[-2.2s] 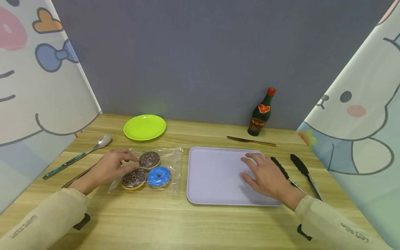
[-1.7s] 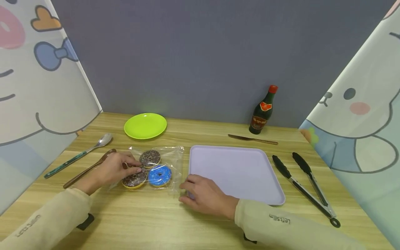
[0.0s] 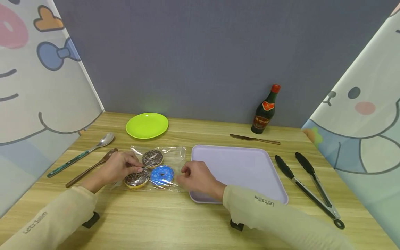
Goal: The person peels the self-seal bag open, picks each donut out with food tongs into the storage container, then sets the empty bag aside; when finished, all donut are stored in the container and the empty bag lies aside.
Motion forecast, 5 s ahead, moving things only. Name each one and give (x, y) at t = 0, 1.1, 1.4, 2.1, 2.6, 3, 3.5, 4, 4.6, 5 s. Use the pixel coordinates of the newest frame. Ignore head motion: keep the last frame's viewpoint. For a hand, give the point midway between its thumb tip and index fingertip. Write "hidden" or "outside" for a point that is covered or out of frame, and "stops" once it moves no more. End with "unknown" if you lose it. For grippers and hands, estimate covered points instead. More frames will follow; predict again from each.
right hand: (177, 180) (193, 175) (189, 169) (181, 160) (190, 158) (194, 158) (188, 175) stops

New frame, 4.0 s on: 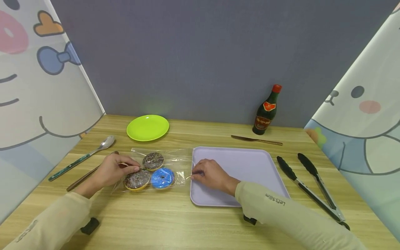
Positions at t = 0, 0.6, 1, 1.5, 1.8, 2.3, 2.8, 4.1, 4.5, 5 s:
right hand: (189, 179) (189, 179) (190, 180) (190, 180) (189, 181) (190, 180) (194, 179) (321, 190) (319, 193) (316, 190)

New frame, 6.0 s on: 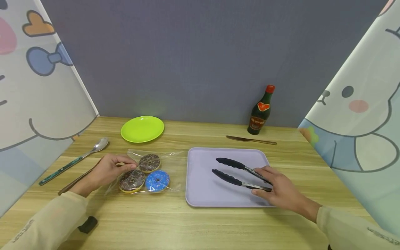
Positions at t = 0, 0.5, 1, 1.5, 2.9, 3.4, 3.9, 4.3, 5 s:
blue frosted donut: (157, 181) (157, 181) (157, 181) (157, 181) (163, 176) (184, 171) (203, 166) (205, 166) (207, 163)
black and steel food tongs: (252, 179) (224, 178) (210, 177) (204, 176) (207, 176) (227, 177) (245, 176) (247, 176) (248, 176)
right hand: (254, 184) (224, 182) (209, 181) (203, 179) (207, 181) (228, 181) (245, 181) (247, 181) (250, 181)

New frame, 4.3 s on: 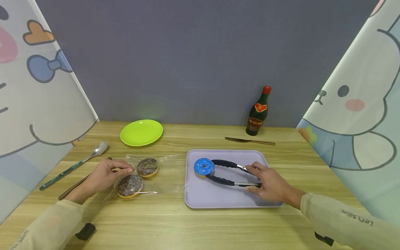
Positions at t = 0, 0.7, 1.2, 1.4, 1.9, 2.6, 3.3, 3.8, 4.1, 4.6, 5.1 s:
chocolate sprinkle donut: (148, 167) (148, 167) (148, 167) (148, 167) (148, 167) (148, 167) (148, 167) (145, 168) (145, 167) (148, 168) (156, 169)
black and steel food tongs: (244, 177) (246, 177) (240, 186) (232, 190) (214, 188) (193, 182) (186, 180) (183, 179) (183, 179) (186, 180) (195, 182)
right hand: (246, 182) (248, 181) (241, 190) (233, 194) (214, 194) (193, 185) (184, 184) (182, 185) (181, 183) (185, 185) (194, 187)

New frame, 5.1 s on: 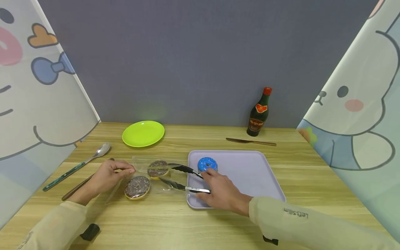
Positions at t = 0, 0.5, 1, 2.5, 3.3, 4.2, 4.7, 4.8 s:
chocolate sprinkle donut: (158, 169) (176, 176) (194, 183) (234, 168) stops
black and steel food tongs: (198, 183) (217, 191) (238, 200) (274, 192) (273, 190) (245, 196) (223, 191) (219, 190)
right hand: (197, 187) (219, 197) (241, 207) (278, 199) (276, 195) (248, 201) (226, 196) (221, 195)

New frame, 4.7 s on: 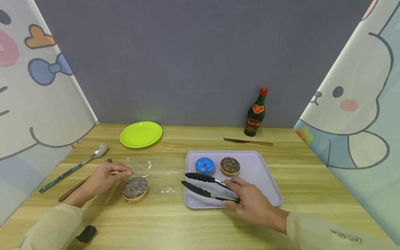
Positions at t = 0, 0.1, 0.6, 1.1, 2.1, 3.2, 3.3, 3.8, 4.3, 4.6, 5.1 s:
chocolate sprinkle donut: (136, 188) (136, 188) (136, 188) (136, 188) (136, 188) (133, 189) (134, 188) (145, 181) (167, 181) (179, 180) (205, 181)
black and steel food tongs: (221, 191) (216, 190) (199, 184) (190, 187) (180, 187) (180, 188) (180, 188) (189, 184) (211, 190) (224, 193) (249, 200)
right hand: (223, 196) (218, 194) (201, 190) (190, 190) (179, 191) (179, 192) (179, 192) (189, 188) (212, 194) (226, 198) (251, 205)

